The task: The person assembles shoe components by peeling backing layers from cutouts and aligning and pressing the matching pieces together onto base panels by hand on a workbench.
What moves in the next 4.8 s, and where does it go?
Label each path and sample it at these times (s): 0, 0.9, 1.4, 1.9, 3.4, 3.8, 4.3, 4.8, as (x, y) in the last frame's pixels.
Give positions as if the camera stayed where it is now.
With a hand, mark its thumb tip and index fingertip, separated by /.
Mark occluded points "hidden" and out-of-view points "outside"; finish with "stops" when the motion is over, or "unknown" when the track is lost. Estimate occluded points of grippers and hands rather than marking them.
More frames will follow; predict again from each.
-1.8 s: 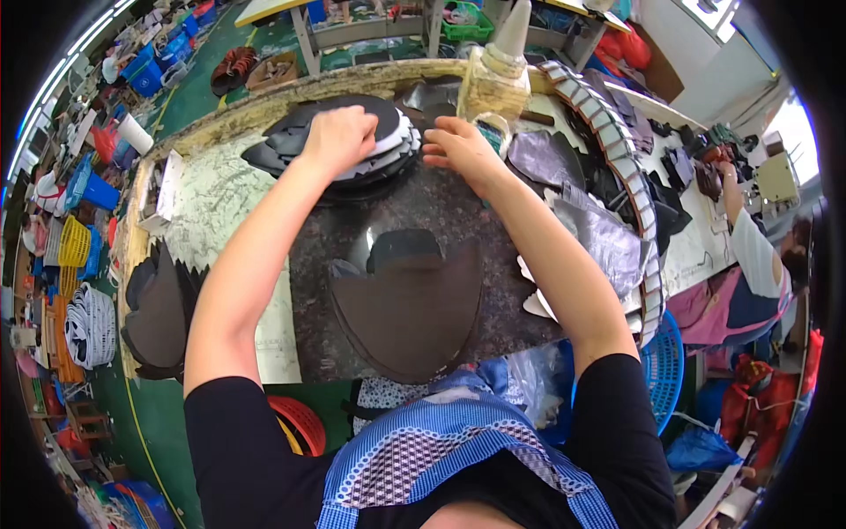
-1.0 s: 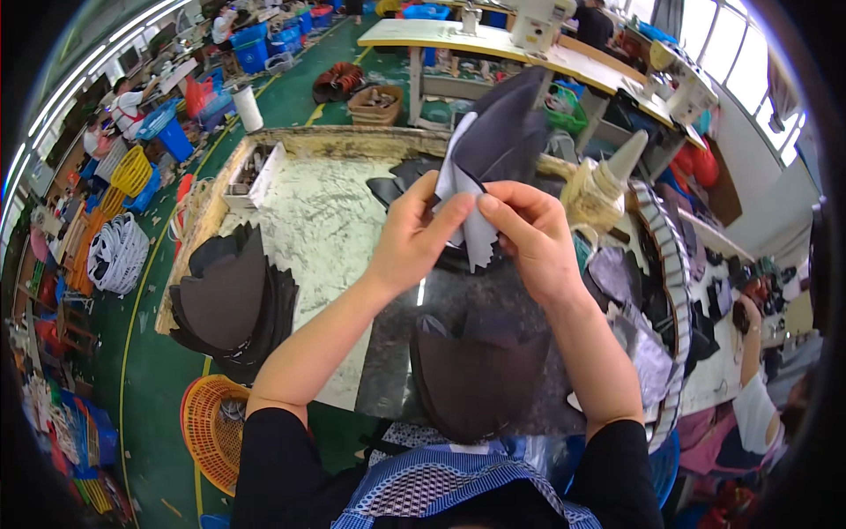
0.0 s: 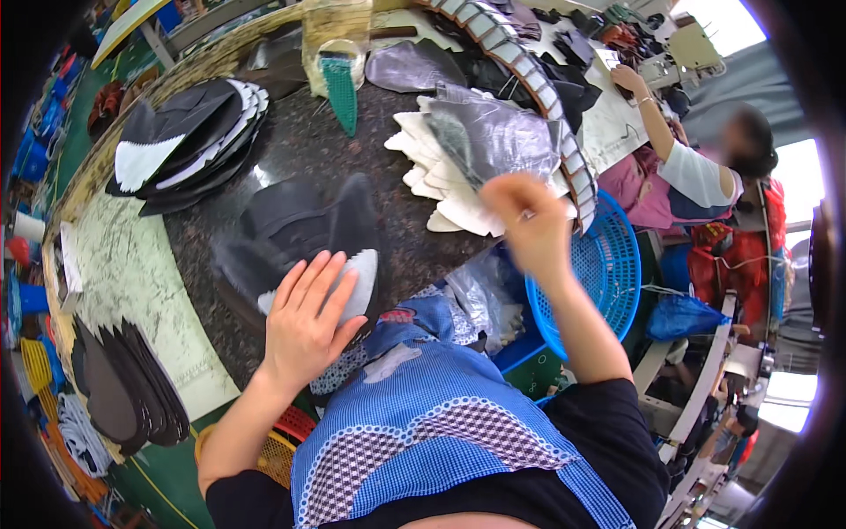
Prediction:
black shoe upper with white toe patch: (301, 249) (303, 286) stops
dark brown lining cutout: hidden (276, 165) (328, 220) (348, 223) (381, 247) (373, 259) (377, 300) hidden
left hand: (359, 326)/(361, 279) (279, 137)/(298, 141) (293, 153)/(304, 161) (311, 161)/(329, 161) (364, 217)/(363, 214) (362, 199)/(328, 150) (345, 292)/(332, 286) (413, 311)/(401, 302)
right hand: (481, 199)/(486, 196) (318, 145)/(291, 118) (310, 152)/(290, 137) (344, 146)/(321, 139) (382, 167)/(369, 169) (380, 181)/(362, 168) (375, 196)/(373, 190) (370, 265)/(365, 259)

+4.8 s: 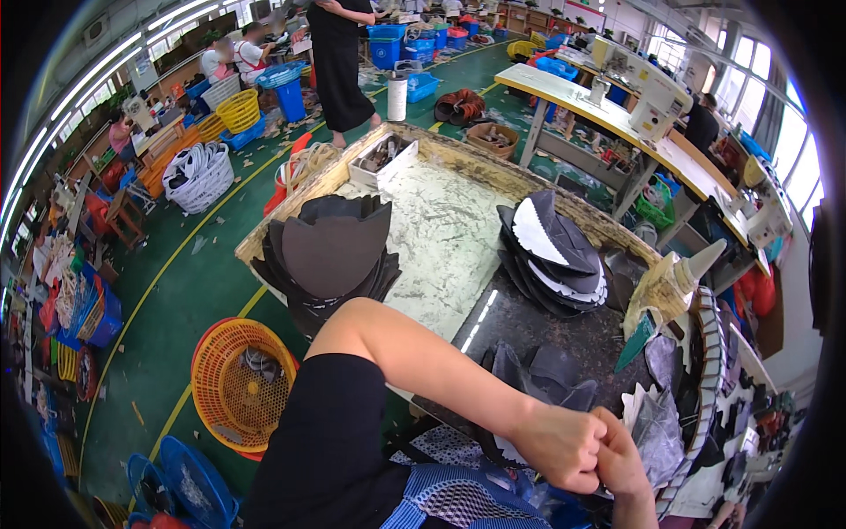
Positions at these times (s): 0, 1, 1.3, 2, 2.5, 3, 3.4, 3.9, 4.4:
dark brown lining cutout: hidden hidden outside (611, 419) (605, 411) (612, 396) (601, 361) (611, 356) (650, 353)
left hand: (574, 477)/(577, 468) outside outside (638, 385)/(629, 375) (602, 400)/(629, 376) (641, 357)/(628, 366) (602, 302)/(606, 312) (613, 317)/(591, 336) (700, 287)/(698, 295)
right hand: (580, 440)/(583, 435) (550, 518)/(542, 524) (527, 514)/(519, 513) (616, 452)/(622, 423) (632, 398)/(626, 388) (657, 427)/(618, 400) (639, 398)/(642, 382) (657, 375)/(670, 368) (646, 387)/(639, 362)

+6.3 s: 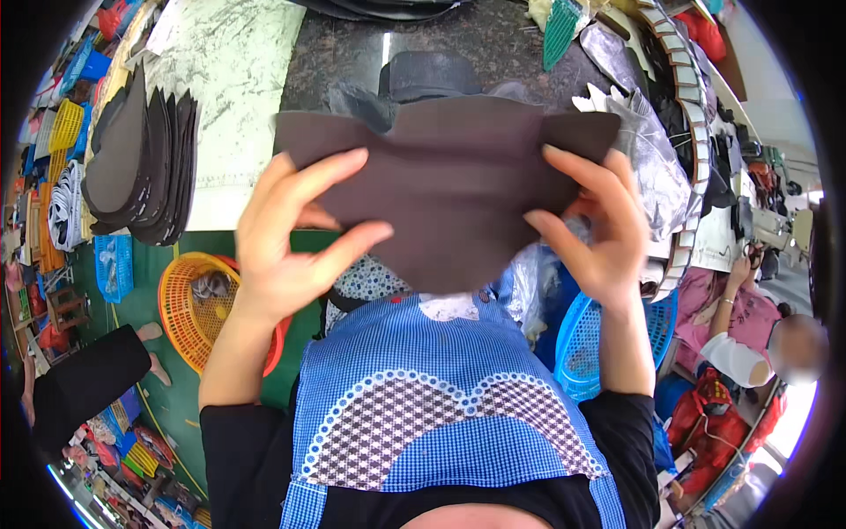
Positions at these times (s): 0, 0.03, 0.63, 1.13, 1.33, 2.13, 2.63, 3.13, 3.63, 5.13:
dark brown lining cutout: (447, 185) (442, 181) (441, 167) (437, 166) (432, 167) (447, 154) (439, 102) (434, 171) (427, 165) (437, 161)
left hand: (375, 228)/(353, 147) (376, 220)/(360, 147) (384, 194)/(370, 127) (375, 155)/(352, 119) (370, 154)/(356, 118) (393, 183)/(402, 123) (379, 170)/(325, 63) (355, 206)/(287, 107) (363, 181)/(332, 103) (446, 245)/(439, 115)
right hand: (544, 215)/(563, 150) (533, 209)/(545, 147) (510, 181)/(515, 117) (505, 181)/(511, 116) (504, 178)/(508, 120) (501, 175)/(499, 122) (581, 152)/(566, 79) (514, 216)/(564, 139) (496, 182)/(520, 117) (523, 125)/(537, 89)

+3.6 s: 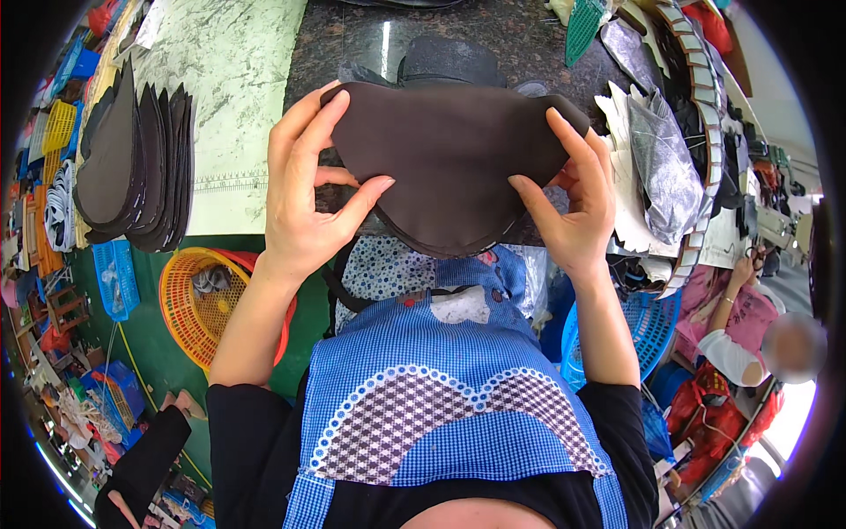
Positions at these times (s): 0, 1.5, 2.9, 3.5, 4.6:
dark brown lining cutout: (449, 161) (464, 151) (443, 143) (475, 121) outside
stack of brown lined shoe uppers: (450, 249) (450, 249) (450, 249) (450, 249) (148, 5)
left hand: (377, 178)/(345, 93) (465, 245)/(461, 106) (403, 246)/(445, 188) (370, 194)/(363, 70) (184, 15)/outside
right hand: (518, 179)/(549, 113) (549, 121)/(565, 84) (480, 248)/(461, 182) (461, 212)/(452, 161) (644, 171)/(680, 78)

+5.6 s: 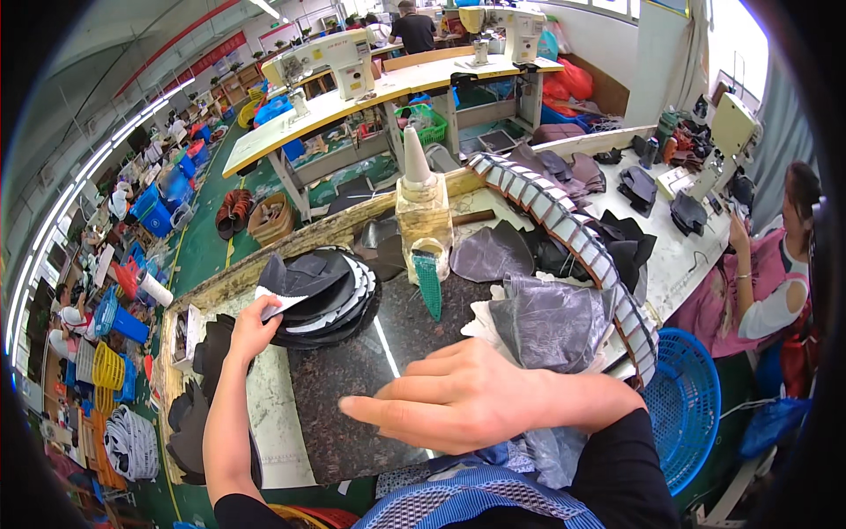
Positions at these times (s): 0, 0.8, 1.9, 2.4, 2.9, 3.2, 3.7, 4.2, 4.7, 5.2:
black shoe upper with white toe patch: (301, 283) (399, 395) (407, 400) (400, 408) stops
left hand: (280, 315)/(278, 303) (424, 444)/(433, 424) (413, 454)/(415, 451) (449, 446)/(446, 452) (452, 405)/(450, 421) (484, 406)/(494, 385) (482, 421)/(501, 399) (504, 415)/(522, 387) (500, 463)/(514, 451) (415, 454)/(418, 444)
right hand: (401, 426)/(365, 401) (460, 415)/(463, 409) (528, 401)/(522, 391) (472, 428)/(463, 406) (478, 410)/(471, 409) (472, 409)/(466, 424) (473, 431)/(467, 437) (505, 411)/(497, 432) (510, 486)/(506, 483) (585, 399)/(589, 402)

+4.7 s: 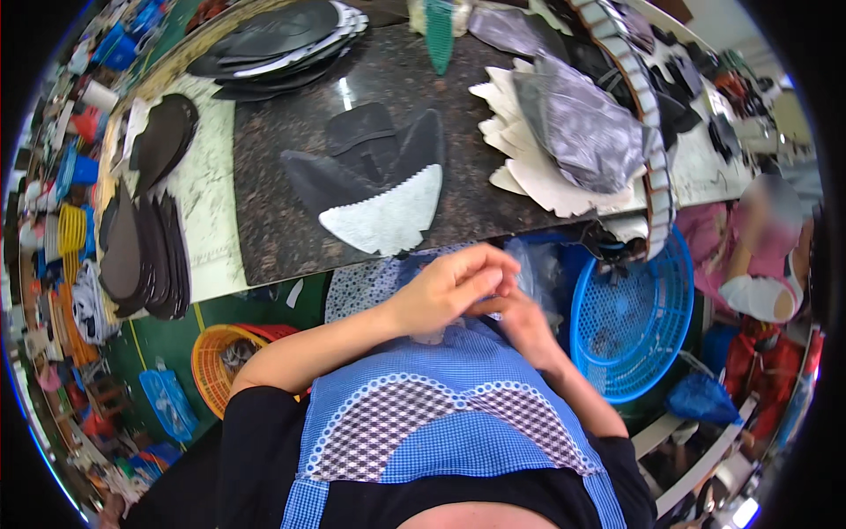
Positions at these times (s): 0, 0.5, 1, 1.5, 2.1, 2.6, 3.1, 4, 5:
black shoe upper with white toe patch: (370, 183) (369, 171) (323, 175) stops
dark brown lining cutout: hidden (577, 120) (539, 59) (415, 148) (443, 166) (436, 168) (428, 144) (445, 212) (445, 352)
left hand: (494, 276)/(510, 265) (377, 244)/(383, 227) (432, 270)/(443, 232) (384, 102)/(401, 103) (410, 105)/(423, 114) (437, 125)/(441, 133) (449, 163)/(448, 162) (434, 214)/(434, 209) (421, 379)/(444, 395)
right hand: (489, 316)/(482, 310) (603, 230)/(604, 236) (558, 77)/(553, 93) (415, 116)/(400, 89) (442, 102)/(421, 90) (449, 107)/(451, 111) (460, 102)/(452, 110) (421, 160)/(419, 169) (398, 291)/(404, 289)

